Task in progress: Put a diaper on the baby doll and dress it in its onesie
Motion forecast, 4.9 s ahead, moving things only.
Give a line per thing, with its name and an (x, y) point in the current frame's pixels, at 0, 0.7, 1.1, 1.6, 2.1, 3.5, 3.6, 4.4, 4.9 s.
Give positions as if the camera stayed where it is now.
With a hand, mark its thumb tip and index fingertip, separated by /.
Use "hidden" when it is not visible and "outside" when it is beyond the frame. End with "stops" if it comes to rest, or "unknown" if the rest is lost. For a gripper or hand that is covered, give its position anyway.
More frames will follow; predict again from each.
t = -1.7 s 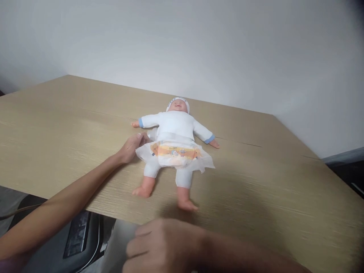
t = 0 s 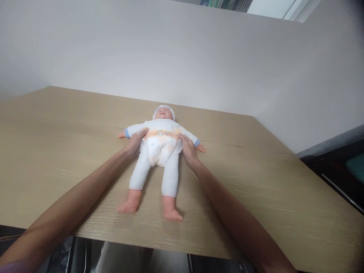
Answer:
white diaper with orange band: (161, 146) (160, 146) (160, 147) (158, 149) (159, 149) (156, 148) (157, 147) (155, 151) (155, 152)
left hand: (150, 128)/(151, 133) (145, 127)/(147, 136) (146, 161)/(145, 154) (155, 167)/(145, 169) (155, 166)/(150, 167) (145, 136)/(138, 129) (144, 134)/(138, 127) (144, 137)/(139, 132) (131, 149)/(130, 144)
right hand: (178, 133)/(175, 134) (181, 135)/(178, 137) (170, 170)/(168, 167) (165, 174)/(166, 170) (164, 168)/(166, 167) (176, 138)/(180, 134) (176, 137)/(178, 132) (175, 142)/(177, 141) (186, 153)/(186, 152)

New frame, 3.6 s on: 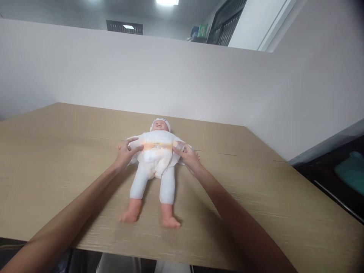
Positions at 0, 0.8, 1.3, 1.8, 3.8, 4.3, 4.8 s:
white diaper with orange band: (156, 157) (154, 161) (154, 162) stops
left hand: (144, 145)/(138, 139) (143, 148)/(139, 143) (132, 160)/(130, 155) (133, 163)/(135, 159) (168, 160)/(173, 145) (164, 155)/(168, 142) (158, 147)/(164, 141)
right hand: (173, 147)/(175, 143) (172, 152)/(174, 151) (183, 162)/(183, 161) (176, 168)/(171, 163) (168, 149)/(173, 155) (161, 148)/(166, 154) (169, 161)/(160, 152)

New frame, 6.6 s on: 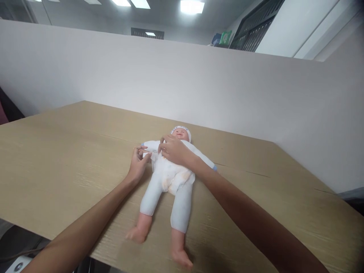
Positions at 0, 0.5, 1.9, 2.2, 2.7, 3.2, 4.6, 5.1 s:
left hand: (151, 152)/(145, 148) (155, 152)/(151, 149) (170, 188)/(165, 188) (169, 190)/(161, 187) (169, 185)/(164, 186) (168, 185)/(163, 186) (163, 183)/(157, 170) (162, 177)/(162, 167)
right hand: (162, 150)/(160, 155) (161, 162)/(160, 150) (171, 210)/(167, 206) (184, 200)/(184, 201) (174, 189)/(174, 187) (178, 191)/(183, 183) (188, 189)/(196, 180) (186, 188)/(190, 179)

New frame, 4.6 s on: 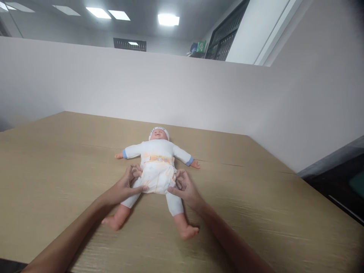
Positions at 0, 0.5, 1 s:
left hand: (146, 185)/(140, 173) (144, 179)/(145, 170) (143, 173)/(150, 160)
right hand: (168, 187)/(178, 178) (167, 186)/(172, 178) (168, 178)/(167, 161)

